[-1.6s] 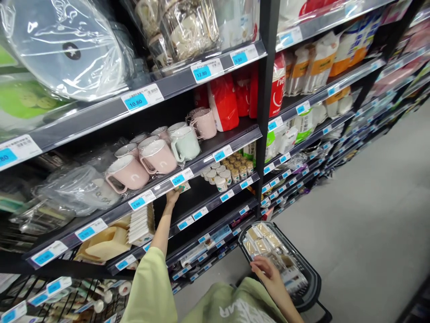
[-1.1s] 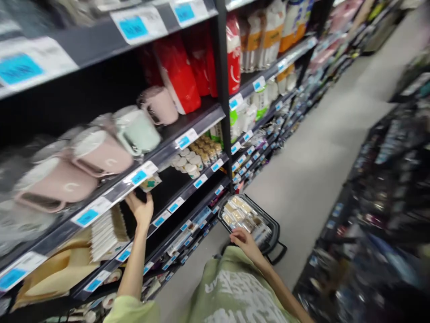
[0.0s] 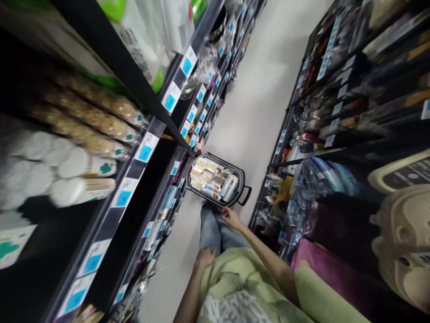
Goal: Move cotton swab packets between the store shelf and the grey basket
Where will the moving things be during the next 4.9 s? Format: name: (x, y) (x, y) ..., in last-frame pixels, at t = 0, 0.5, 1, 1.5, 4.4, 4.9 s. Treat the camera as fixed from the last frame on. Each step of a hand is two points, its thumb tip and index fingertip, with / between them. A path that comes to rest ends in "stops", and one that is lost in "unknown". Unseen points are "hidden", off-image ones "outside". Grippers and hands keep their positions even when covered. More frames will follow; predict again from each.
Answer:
blue and white plastic wrap roll: (230, 188) (233, 184) (229, 190) (210, 198) hidden hidden
blue and white plastic wrap roll: hidden hidden hidden hidden (216, 296) (240, 261)
left hand: (219, 250)/(215, 252) (217, 244)/(207, 233) (215, 236)/(209, 230) (213, 211)/(212, 212) unknown
right hand: (222, 217)/(222, 213) (227, 191)/(234, 189) (226, 194)/(227, 194) (208, 206)/(208, 207) (208, 311)/(206, 286) (232, 272)/(226, 251)

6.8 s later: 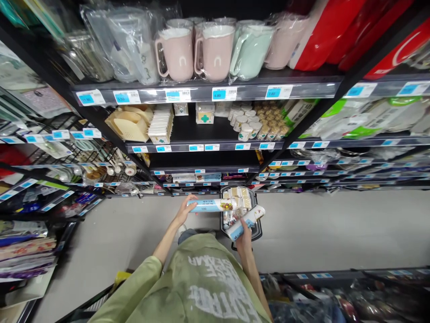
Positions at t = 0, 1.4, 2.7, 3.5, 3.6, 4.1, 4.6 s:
blue and white plastic wrap roll: (210, 205) (216, 210) (213, 209) (216, 209) (217, 209) (220, 207) (220, 211)
left hand: (196, 202)/(197, 200) (202, 212)/(200, 202) (200, 209)/(199, 202) (204, 209)/(202, 202) (205, 210)/(203, 201) (211, 210)/(206, 198) (206, 203)/(206, 204)

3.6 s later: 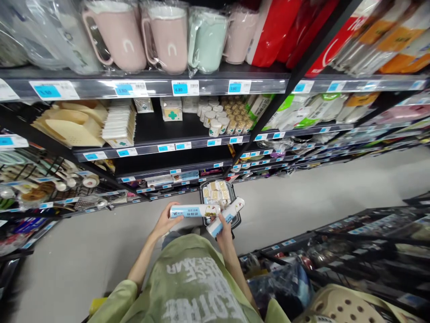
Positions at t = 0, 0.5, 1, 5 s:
blue and white plastic wrap roll: (226, 217) (229, 215) (228, 217) (223, 234)
left hand: (182, 215)/(179, 205) (188, 215)/(181, 202) (182, 208)/(183, 208) (217, 230)/(217, 228)
right hand: (219, 214)/(220, 211) (222, 212)/(223, 210) (222, 213)/(224, 209) (225, 230)/(219, 226)

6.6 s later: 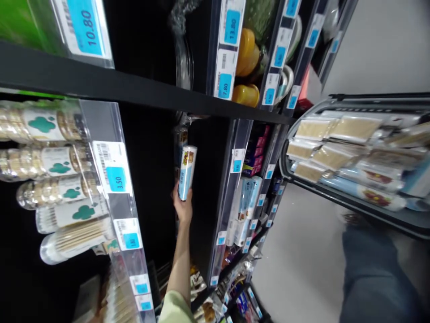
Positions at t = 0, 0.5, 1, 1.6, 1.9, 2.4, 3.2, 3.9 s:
blue and white plastic wrap roll: (187, 172) (186, 150) (200, 158) stops
cotton swab packet with green clover label: (332, 156) (332, 156) (332, 156) (332, 156) (332, 156) (327, 152) (341, 153) (273, 255)
left hand: (189, 189)/(178, 181) (188, 162)/(181, 160) (193, 170)/(182, 162) (287, 262)/(299, 256) (276, 254)/(285, 250) (290, 265)/(304, 264) (286, 262)/(298, 260) (269, 244)/(264, 239)

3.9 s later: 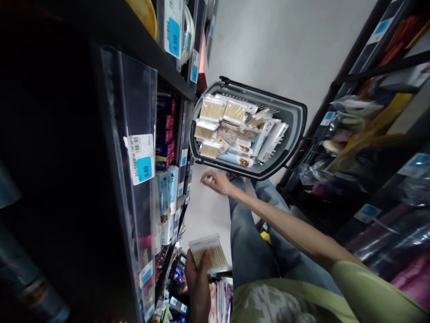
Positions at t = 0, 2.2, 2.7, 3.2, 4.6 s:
cotton swab packet with green clover label: (208, 254) hidden hidden outside outside

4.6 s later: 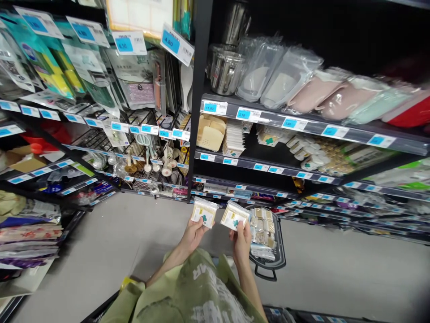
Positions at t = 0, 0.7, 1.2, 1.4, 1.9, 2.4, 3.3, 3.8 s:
cotton swab packet with green clover label: (204, 214) (210, 215) (210, 218) (211, 221) (214, 219) (208, 217) (196, 210) (198, 212)
cotton swab packet with green clover label: (235, 217) (219, 212) (222, 216) (223, 218) (222, 215) (219, 219) (250, 219) (243, 217)
left hand: (203, 217)/(202, 208) (210, 217)/(209, 210) (217, 224)/(214, 212) (218, 232)/(216, 214) (215, 225)/(213, 216) (208, 220)/(204, 216) (191, 208)/(190, 207) (193, 209)/(193, 209)
right hand: (240, 221)/(236, 220) (223, 219)/(217, 219) (217, 222)/(224, 214) (218, 222)/(224, 215) (224, 221)/(225, 213) (222, 225)/(228, 224) (250, 222)/(252, 223) (244, 221)/(246, 218)

